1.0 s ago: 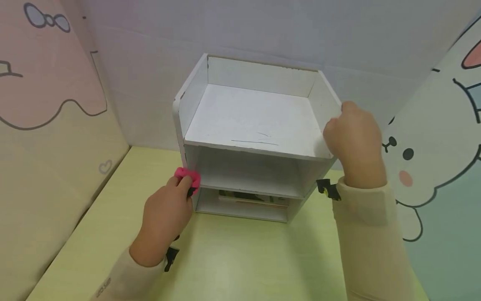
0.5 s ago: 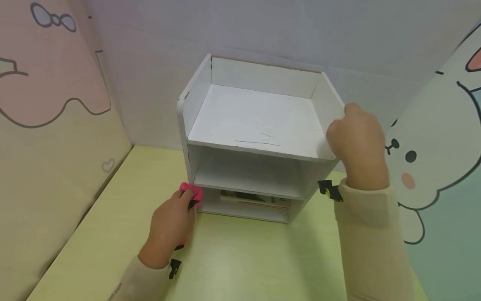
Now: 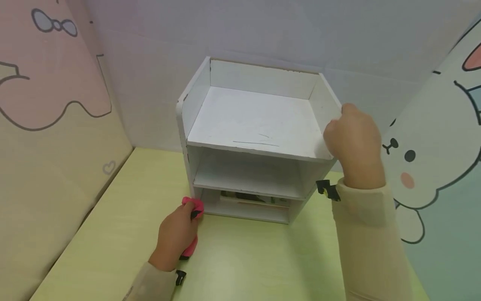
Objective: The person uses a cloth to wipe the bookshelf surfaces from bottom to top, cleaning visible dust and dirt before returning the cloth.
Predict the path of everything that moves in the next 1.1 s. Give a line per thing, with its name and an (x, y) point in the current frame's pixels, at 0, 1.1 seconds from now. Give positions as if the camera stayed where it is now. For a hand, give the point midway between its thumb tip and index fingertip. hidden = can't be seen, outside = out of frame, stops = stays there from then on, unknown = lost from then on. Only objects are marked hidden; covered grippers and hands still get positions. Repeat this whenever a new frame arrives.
pink cloth with black trim: (193, 216) (189, 226)
left hand: (197, 214) (189, 221)

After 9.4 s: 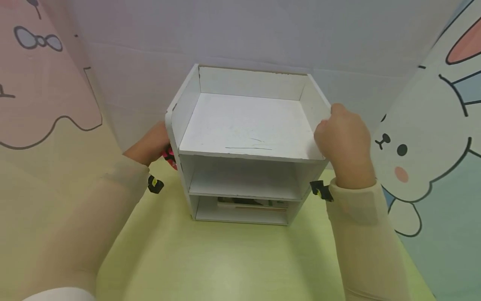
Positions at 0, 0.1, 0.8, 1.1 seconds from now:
pink cloth with black trim: (170, 157) (168, 153) (164, 105) (165, 95)
left hand: (185, 129) (185, 120) (173, 94) (170, 82)

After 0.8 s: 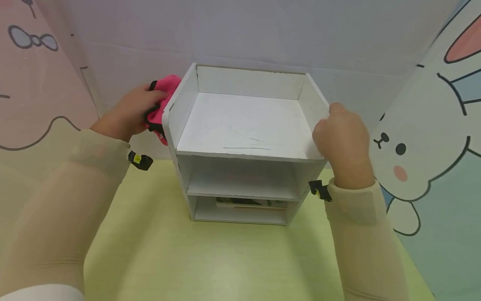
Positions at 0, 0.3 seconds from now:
pink cloth with black trim: (162, 105) (163, 95)
left hand: (170, 94) (167, 82)

